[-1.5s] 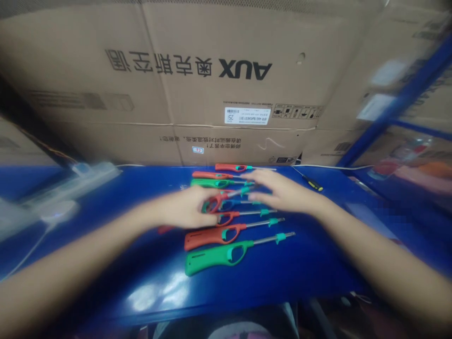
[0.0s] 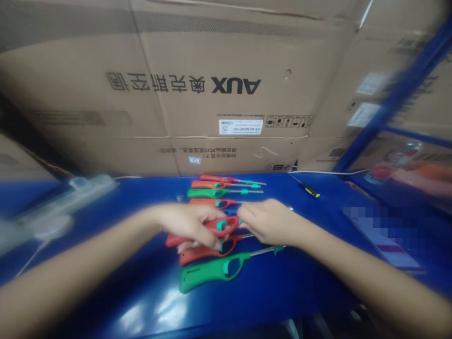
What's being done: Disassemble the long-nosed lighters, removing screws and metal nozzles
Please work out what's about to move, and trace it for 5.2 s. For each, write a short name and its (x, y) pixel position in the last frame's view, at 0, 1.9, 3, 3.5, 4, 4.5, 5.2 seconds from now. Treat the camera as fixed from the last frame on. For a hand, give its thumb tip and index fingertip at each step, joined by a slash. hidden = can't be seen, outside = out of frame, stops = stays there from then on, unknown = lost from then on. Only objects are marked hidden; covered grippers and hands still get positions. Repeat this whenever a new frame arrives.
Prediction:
red long-nosed lighter: (218, 227) (191, 323) (229, 173) stops
left hand: (219, 253)/(223, 243) outside/(202, 315) (214, 177)/(218, 170) (186, 193)/(186, 186) (177, 192)/(188, 186) (181, 189)/(187, 187) (217, 236)/(226, 207)
right hand: (240, 224)/(244, 222) (297, 291)/(283, 300) (247, 258)/(229, 224) (249, 252)/(233, 223) (248, 249)/(233, 224) (251, 257)/(234, 224) (242, 278)/(222, 239)

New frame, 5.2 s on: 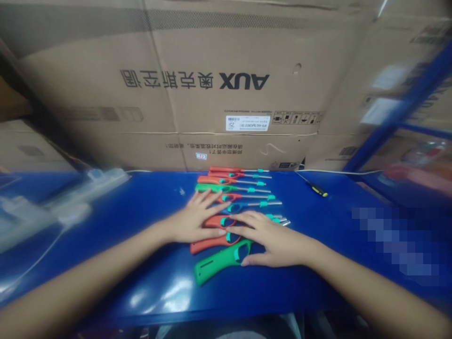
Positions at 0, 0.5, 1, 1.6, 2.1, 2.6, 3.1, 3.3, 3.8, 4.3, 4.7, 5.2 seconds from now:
green long-nosed lighter: (232, 256) (236, 243) stops
orange long-nosed lighter: (225, 240) (232, 230) (231, 228) (231, 226) (234, 226) (233, 227) (234, 226) (234, 223) (231, 215) stops
orange long-nosed lighter: (220, 221) (229, 215) (226, 214) (230, 213) (232, 213) (230, 214) (231, 211) (231, 209) (229, 203) stops
blue long-nosed lighter: (231, 208) (231, 208) (231, 208) (231, 208) (231, 208) (231, 208) (234, 202) (234, 201) (231, 197) stops
left hand: (220, 230)/(230, 202) (230, 211)/(235, 199) (222, 252)/(231, 237) (227, 242)/(227, 235) (223, 229)/(226, 221) (222, 229)/(224, 222) (224, 231)/(227, 223) (224, 228)/(226, 221) (222, 220)/(223, 213) (220, 219)/(224, 213) (225, 235)/(227, 227) (226, 249)/(227, 243)
right hand: (244, 271)/(226, 232) (246, 252)/(237, 222) (240, 259)/(238, 236) (241, 233)/(240, 229) (242, 229)/(245, 212) (246, 221)/(244, 217) (245, 220)/(247, 218) (248, 217)/(245, 215) (240, 216)/(241, 210) (241, 222)/(241, 203) (239, 236)/(245, 226) (238, 256)/(243, 238)

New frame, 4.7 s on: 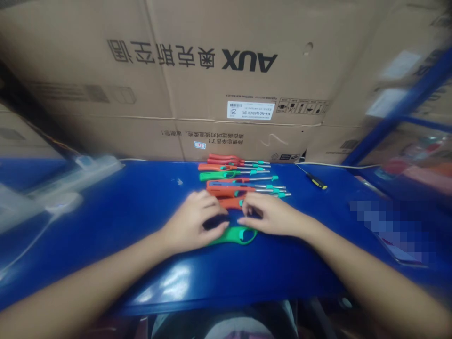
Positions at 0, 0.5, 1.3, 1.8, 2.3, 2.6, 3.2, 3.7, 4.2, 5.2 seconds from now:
green long-nosed lighter: (235, 234) (236, 232) (236, 221) (236, 219) (221, 204) (225, 220) (223, 204) (214, 193) (222, 205) (227, 224)
metal nozzle with wires: hidden hidden hidden hidden (244, 215) (255, 213) (255, 205) (254, 202) (255, 227) (274, 206)
left hand: (226, 225)/(228, 217) (226, 239)/(227, 233) (231, 229)/(231, 220) (228, 225)/(231, 213) (221, 217)/(217, 206) (229, 232)/(216, 216) (228, 223)/(230, 204) (231, 211)/(229, 211) (239, 219)/(238, 215) (220, 235)/(228, 216)
right hand: (240, 226)/(246, 216) (238, 245)/(244, 228) (238, 235)/(246, 219) (247, 222)/(248, 221) (247, 218)/(250, 223) (245, 216)/(255, 223) (249, 209)/(257, 216) (246, 213)/(257, 206) (244, 225)/(227, 211) (263, 216)/(260, 213)

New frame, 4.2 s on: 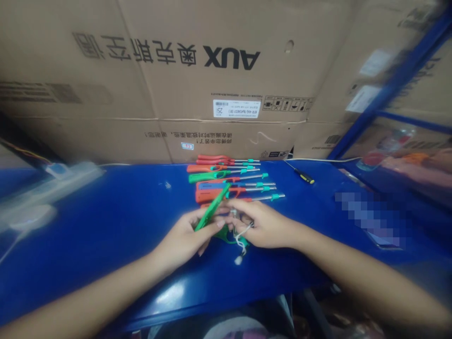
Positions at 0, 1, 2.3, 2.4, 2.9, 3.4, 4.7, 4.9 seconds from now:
green long-nosed lighter: (212, 208) (219, 226) (221, 227) (221, 227) (218, 226) (219, 226) (183, 229) (147, 210)
metal nozzle with wires: (244, 229) (262, 205) (302, 159) (302, 160) (303, 167) (310, 174) stops
left hand: (229, 221)/(229, 216) (212, 239)/(220, 218) (218, 235)/(225, 220) (217, 235)/(225, 219) (212, 236)/(224, 216) (210, 233)/(224, 215) (166, 238)/(178, 230) (126, 219)/(136, 214)
right hand: (235, 227)/(217, 214) (254, 216)/(251, 213) (302, 165)/(303, 160) (301, 165)/(302, 157) (299, 175)/(302, 174) (316, 174)/(319, 174) (237, 217)/(235, 211) (238, 218)/(238, 215)

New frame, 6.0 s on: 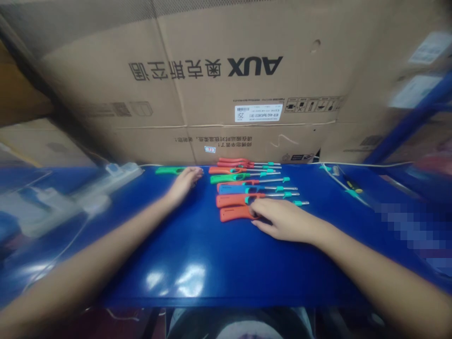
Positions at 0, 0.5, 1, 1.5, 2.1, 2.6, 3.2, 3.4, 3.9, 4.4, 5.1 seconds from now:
orange long-nosed lighter: (246, 213) (249, 216) (249, 229) (246, 232) (248, 234) (248, 234) (247, 232) (247, 232) (246, 229) (245, 227) (241, 221)
left hand: (200, 170)/(202, 171) (176, 178)/(176, 169) (197, 177)/(200, 173) (237, 239)/(238, 234) (237, 240)/(237, 234) (239, 239)/(238, 233) (238, 237)/(238, 232) (238, 236)/(238, 232) (243, 236)/(250, 226) (240, 233)/(244, 225) (238, 229)/(239, 218)
right hand: (255, 223)/(258, 222) (255, 225)/(255, 211) (257, 243)/(258, 223) (254, 249)/(256, 228) (254, 247)/(257, 229) (254, 248)/(258, 230) (254, 244)/(256, 229) (253, 246)/(256, 230) (254, 238)/(258, 228) (251, 240)/(257, 225) (261, 215)/(264, 214)

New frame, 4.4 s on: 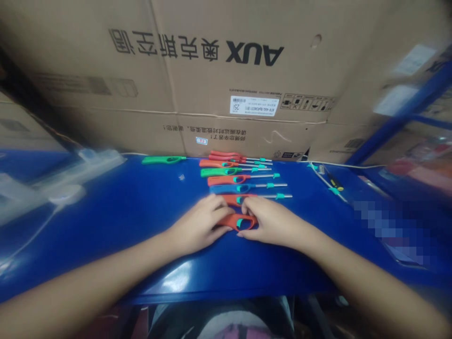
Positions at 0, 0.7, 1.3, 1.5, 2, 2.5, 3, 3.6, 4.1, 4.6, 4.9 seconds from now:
orange casing half: hidden hidden (222, 199) (222, 200) (223, 203) (218, 195) (214, 195) (216, 191) (215, 193) (214, 196) (207, 181)
metal nozzle with wires: hidden hidden (254, 212) (253, 207) (254, 206) (254, 208) (253, 204) stops
left hand: (230, 227)/(235, 219) (229, 223)/(229, 212) (219, 208)/(219, 203) (219, 210)/(221, 202) (222, 214)/(222, 204) (219, 207)/(218, 202) (218, 203)/(216, 197) (217, 202)/(217, 199) (218, 202)/(217, 198) (219, 203)/(217, 199) (211, 194)/(208, 193)
right hand: (241, 235)/(247, 219) (252, 210)/(255, 209) (255, 214)/(259, 215) (253, 209)/(256, 211) (248, 208)/(255, 216) (247, 212)/(254, 216) (246, 207)/(248, 208) (245, 208)/(245, 207) (245, 206)/(245, 203) (247, 206)/(254, 213) (251, 207)/(260, 214)

